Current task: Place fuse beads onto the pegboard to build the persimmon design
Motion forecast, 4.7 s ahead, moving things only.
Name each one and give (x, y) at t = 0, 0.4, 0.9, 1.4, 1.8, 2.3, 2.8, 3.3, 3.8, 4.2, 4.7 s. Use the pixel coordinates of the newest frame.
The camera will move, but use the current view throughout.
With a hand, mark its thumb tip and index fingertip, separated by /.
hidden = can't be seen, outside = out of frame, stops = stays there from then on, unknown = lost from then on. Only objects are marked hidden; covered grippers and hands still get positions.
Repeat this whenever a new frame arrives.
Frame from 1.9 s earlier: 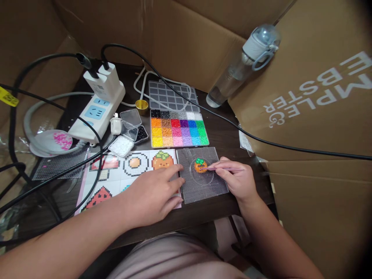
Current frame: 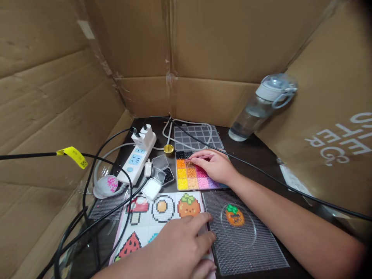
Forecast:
pink tweezers: (198, 159) (198, 160) (198, 159) (198, 161) (200, 159) (210, 156) (252, 195) (266, 218) (268, 223) stops
left hand: (210, 267)/(215, 239) (211, 269)/(216, 241) (211, 266)/(217, 242) (210, 267)/(216, 242) (210, 267)/(216, 239) (210, 264)/(216, 240) (208, 261)/(215, 242) (207, 256)/(215, 240) stops
right hand: (191, 158)/(190, 159) (191, 160)/(190, 161) (192, 158)/(191, 160) (190, 160)/(190, 162) (193, 157)/(192, 160) (202, 156)/(201, 158) (251, 193)/(244, 192) (257, 217)/(252, 215) (258, 221)/(252, 222) stops

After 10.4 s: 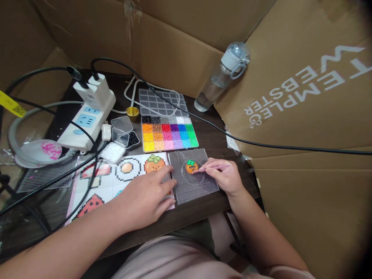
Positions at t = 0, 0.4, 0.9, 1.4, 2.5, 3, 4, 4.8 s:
pink tweezers: (209, 169) (209, 165) (209, 151) (213, 154) (163, 121) (162, 121) (163, 115) (190, 98)
left hand: (170, 196)/(175, 184) (170, 200)/(175, 185) (172, 203)/(175, 185) (170, 200)/(176, 184) (173, 195)/(175, 183) (174, 193)/(176, 182) (172, 194)/(171, 187) (159, 190)/(144, 193)
right hand: (203, 168)/(200, 171) (208, 165)/(205, 164) (209, 149)/(205, 150) (210, 151)/(208, 151) (156, 121)/(155, 123) (154, 123)/(152, 124) (158, 113)/(156, 119) (192, 94)/(193, 94)

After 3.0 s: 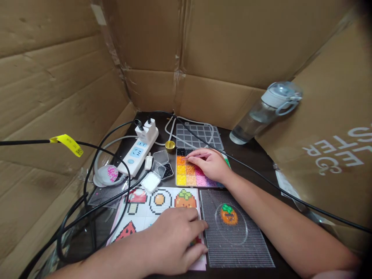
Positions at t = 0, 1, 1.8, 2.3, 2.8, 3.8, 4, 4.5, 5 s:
pink tweezers: (196, 157) (198, 152) (227, 136) (244, 150) (243, 151) (240, 146) (235, 144) (232, 136) (218, 134)
left hand: (206, 248)/(209, 231) (203, 248)/(203, 238) (189, 238)/(174, 239) (202, 212)/(191, 215) (195, 201)/(192, 198) (211, 215)/(177, 221) (205, 221)/(172, 219) (198, 220)/(173, 225) (202, 225)/(187, 234)
right hand: (188, 158)/(187, 159) (193, 150)/(191, 154) (230, 132)/(230, 133) (240, 132)/(235, 141) (241, 129)/(235, 141) (243, 124)/(239, 134) (238, 125)/(235, 131) (246, 118)/(233, 130) (230, 125)/(219, 133)

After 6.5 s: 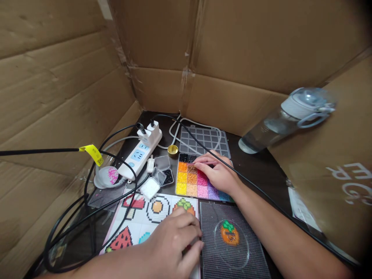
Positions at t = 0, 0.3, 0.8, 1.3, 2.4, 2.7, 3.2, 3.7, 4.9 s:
pink tweezers: (204, 163) (204, 163) (203, 162) (204, 162) (204, 162) (211, 158) (255, 198) (267, 255) (265, 255)
left hand: (200, 240)/(204, 243) (200, 240)/(203, 244) (201, 242)/(202, 246) (202, 244)/(204, 245) (203, 247)/(202, 247) (203, 253)/(204, 246) (201, 256)/(207, 243) outside/(220, 252) outside/(220, 253)
right hand: (196, 162)/(193, 165) (195, 162)/(193, 166) (196, 161)/(194, 164) (195, 160)/(194, 164) (197, 160)/(197, 163) (205, 156)/(205, 157) (248, 192)/(245, 191) (262, 249)/(254, 247) (254, 248)/(248, 247)

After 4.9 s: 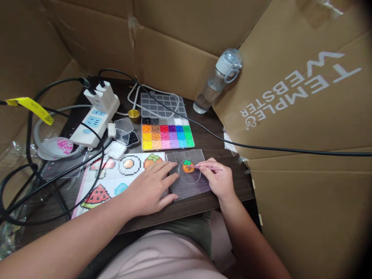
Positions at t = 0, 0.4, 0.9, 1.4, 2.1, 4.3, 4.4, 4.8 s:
pink tweezers: (205, 167) (205, 165) (205, 147) (201, 140) (162, 115) hidden (199, 127) (203, 157)
left hand: (176, 194)/(180, 177) (175, 194)/(179, 178) (175, 195)/(178, 176) (174, 191)/(177, 172) (174, 191)/(176, 173) (173, 190)/(175, 173) (170, 188)/(176, 172) unknown
right hand: (199, 166)/(196, 167) (203, 165)/(200, 165) (208, 145)/(206, 145) (202, 137)/(201, 140) (156, 116)/(156, 118) unknown

